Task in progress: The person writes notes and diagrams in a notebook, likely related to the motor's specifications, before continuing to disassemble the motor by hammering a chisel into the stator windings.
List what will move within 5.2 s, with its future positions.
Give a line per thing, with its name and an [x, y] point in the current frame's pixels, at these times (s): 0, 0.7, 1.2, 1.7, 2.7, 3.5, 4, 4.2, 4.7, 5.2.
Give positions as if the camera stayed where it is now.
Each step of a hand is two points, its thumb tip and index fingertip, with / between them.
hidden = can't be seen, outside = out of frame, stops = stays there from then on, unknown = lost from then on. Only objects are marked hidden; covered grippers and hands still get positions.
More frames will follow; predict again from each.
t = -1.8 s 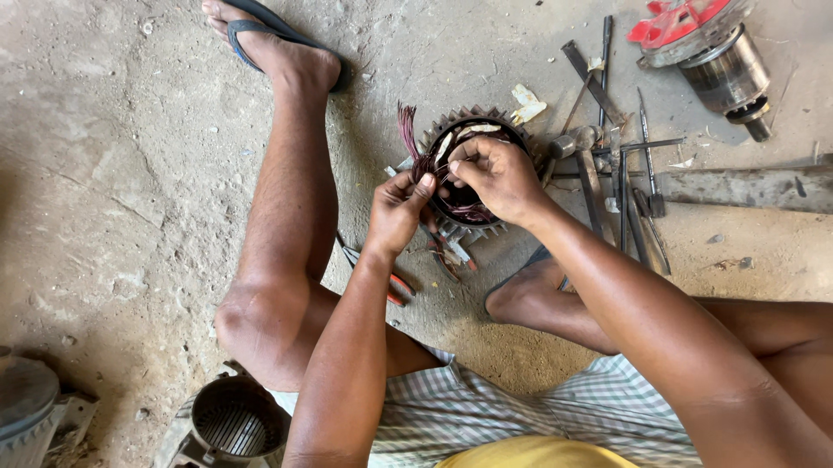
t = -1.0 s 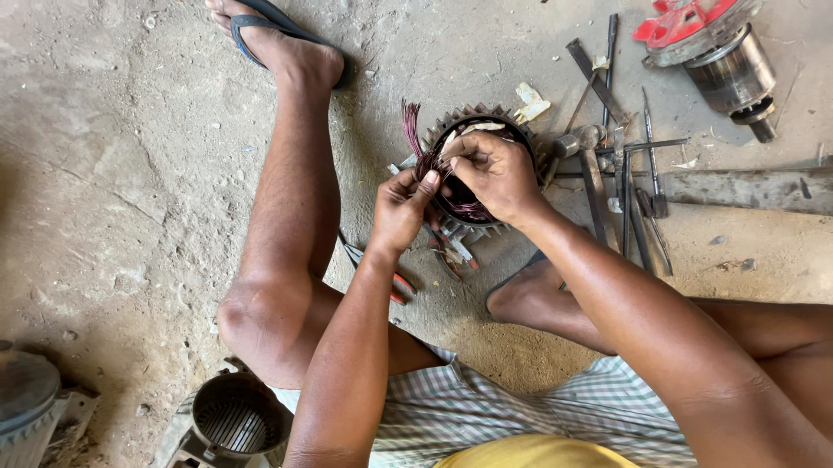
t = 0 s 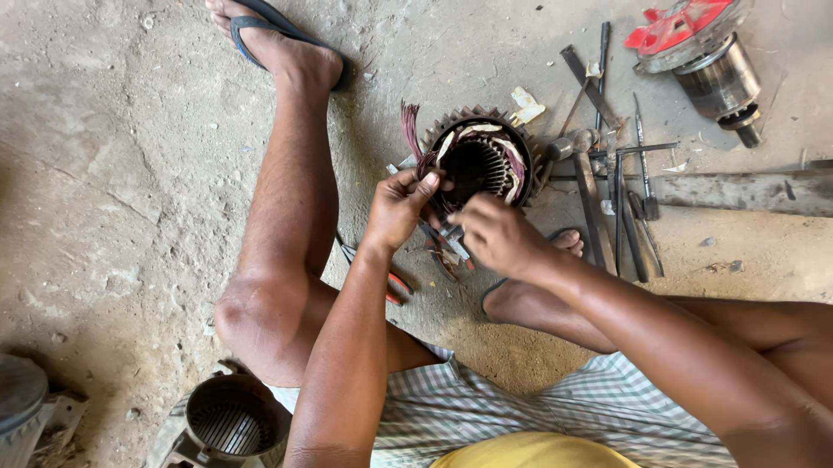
right hand: [471, 226]/[456, 224] [438, 164]/[441, 159] [446, 157]/[450, 129] [461, 169]/[448, 136] [431, 156]/[438, 130] [428, 166]/[426, 158] [461, 184]/[456, 183] [465, 188]/[461, 187] [442, 174]/[439, 173] [444, 187]/[446, 178]

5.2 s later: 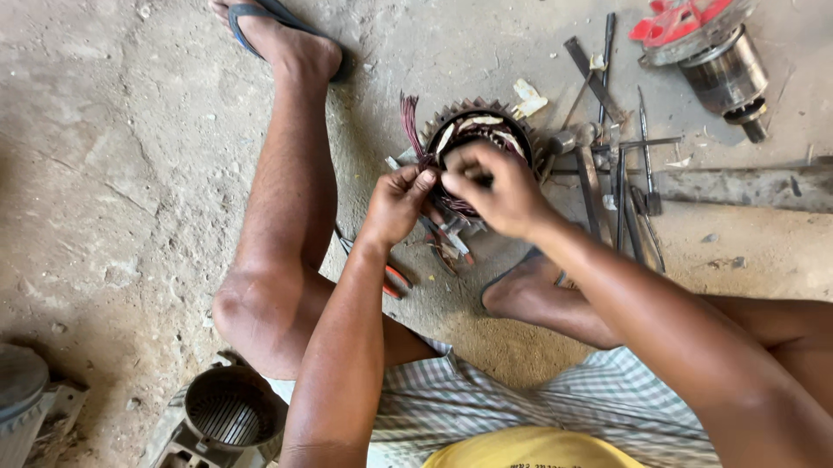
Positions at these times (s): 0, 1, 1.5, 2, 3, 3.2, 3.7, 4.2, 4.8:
left hand: [432, 173]/[439, 181] [434, 172]/[444, 175] [432, 169]/[442, 172] [431, 167]/[442, 170] [433, 168]/[444, 173] [434, 169]/[443, 173] [427, 171]/[427, 170] stops
right hand: [446, 180]/[448, 171] [454, 154]/[452, 153] [451, 152]/[453, 133] [455, 160]/[453, 145] [438, 156]/[429, 145] [435, 156]/[437, 151] [456, 158]/[463, 157] [443, 162]/[447, 128] [440, 159]/[441, 138]

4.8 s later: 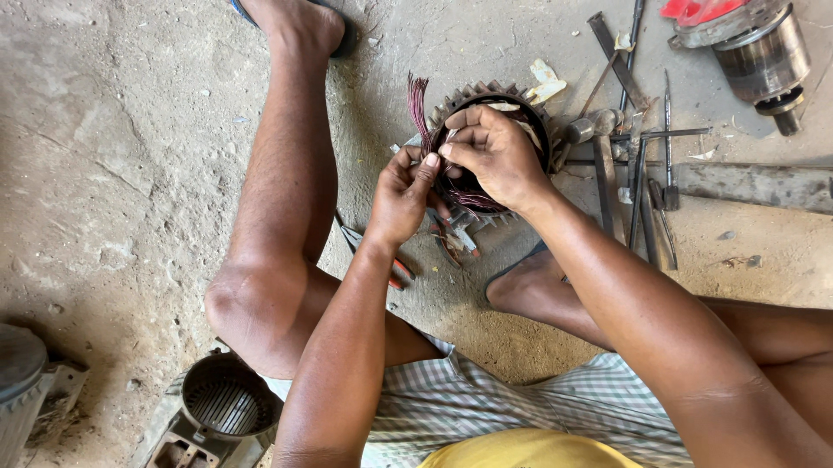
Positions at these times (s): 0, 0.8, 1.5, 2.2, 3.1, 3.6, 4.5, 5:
bundle of copper winding wires: [431, 143] [433, 145] [429, 143] [433, 144] [435, 146] [439, 146] [472, 175] [460, 164]
left hand: [435, 155]/[437, 159] [435, 154]/[436, 159] [437, 153]/[437, 160] [436, 153]/[437, 164] [436, 158]/[442, 166] [438, 156]/[450, 162] [461, 214]/[472, 164] [458, 203]/[468, 183]
right hand: [447, 149]/[449, 125] [445, 149]/[445, 138] [433, 139]/[446, 134] [444, 139]/[438, 123] [454, 138]/[448, 129] [457, 138]/[450, 126] [664, 272]/[652, 253] [674, 283]/[654, 258]

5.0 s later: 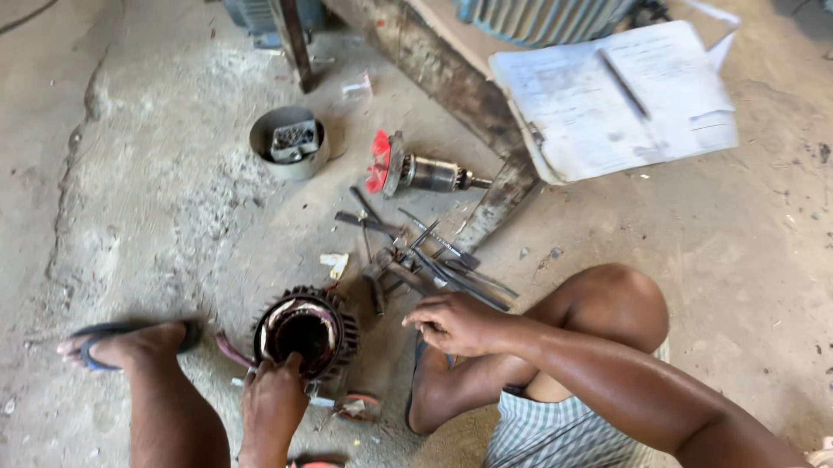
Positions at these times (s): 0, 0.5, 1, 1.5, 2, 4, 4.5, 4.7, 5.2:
dark pen: [623, 85] [623, 85] [623, 85] [623, 85] [621, 79] [619, 79] [661, 33] [682, 11] [537, 5]
bundle of copper winding wires: [284, 358] [306, 344] [278, 322] [266, 345] [265, 358] hidden hidden hidden hidden
left hand: [301, 383]/[299, 365] [327, 344]/[312, 375] [280, 324]/[279, 362] [248, 338]/[264, 356] [259, 359]/[261, 349] unknown
right hand: [423, 330]/[405, 325] [419, 343]/[402, 332] [551, 243]/[552, 239] [633, 105]/[637, 74] [627, 108]/[629, 105] [618, 87]/[615, 82] [647, 47]/[649, 42] [630, 24]/[615, 38] [500, 38]/[498, 46]

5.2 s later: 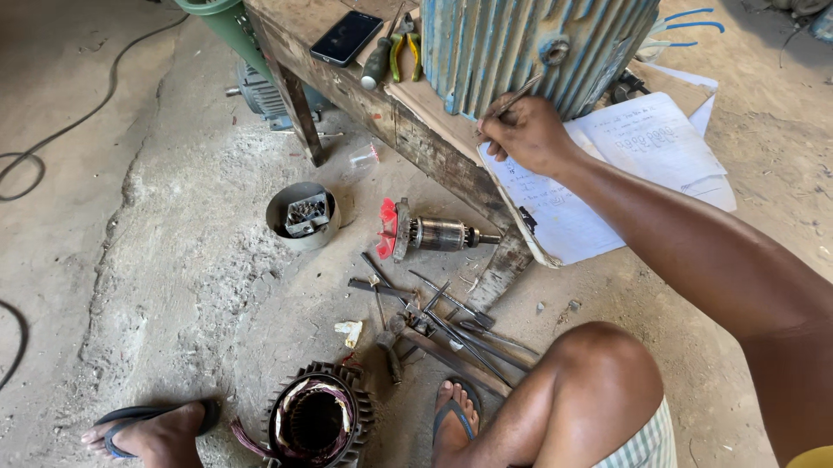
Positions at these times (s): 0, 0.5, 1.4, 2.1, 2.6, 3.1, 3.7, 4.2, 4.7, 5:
dark pen: [513, 99] [508, 104] [514, 106] [528, 80] hidden hidden hidden hidden hidden hidden
bundle of copper winding wires: hidden hidden [278, 466] [275, 466] [274, 461] [274, 465] [248, 445] [240, 443] stops
left hand: [198, 422]/[89, 429] [193, 419]/[79, 431] [185, 418]/[96, 426] [164, 420]/[88, 422] [270, 462]/[274, 464] [270, 467]/outside [270, 441]/[274, 439] [269, 441]/[272, 444] [268, 444]/[271, 449] [260, 441]/[260, 448]
right hand: [483, 124]/[483, 131] [475, 127]/[474, 134] [484, 126]/[482, 133] [494, 94]/[492, 110] unknown

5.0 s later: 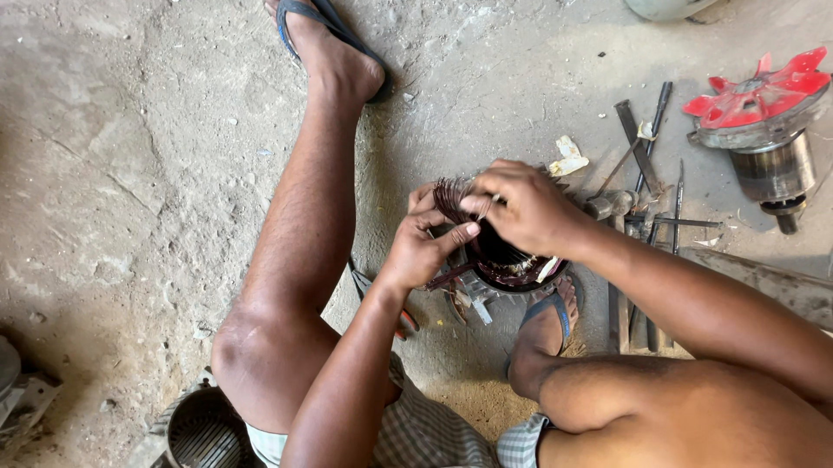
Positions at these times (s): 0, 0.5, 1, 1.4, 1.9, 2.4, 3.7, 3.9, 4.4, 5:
right hand: [474, 204]/[475, 204] [475, 203]/[472, 165] [483, 195]/[472, 178] [462, 187]/[476, 186] [487, 184]/[461, 165] [469, 182]/[466, 176] [487, 187]/[462, 170] [490, 188]/[466, 173] [482, 185]/[466, 177] [465, 189]/[463, 175]

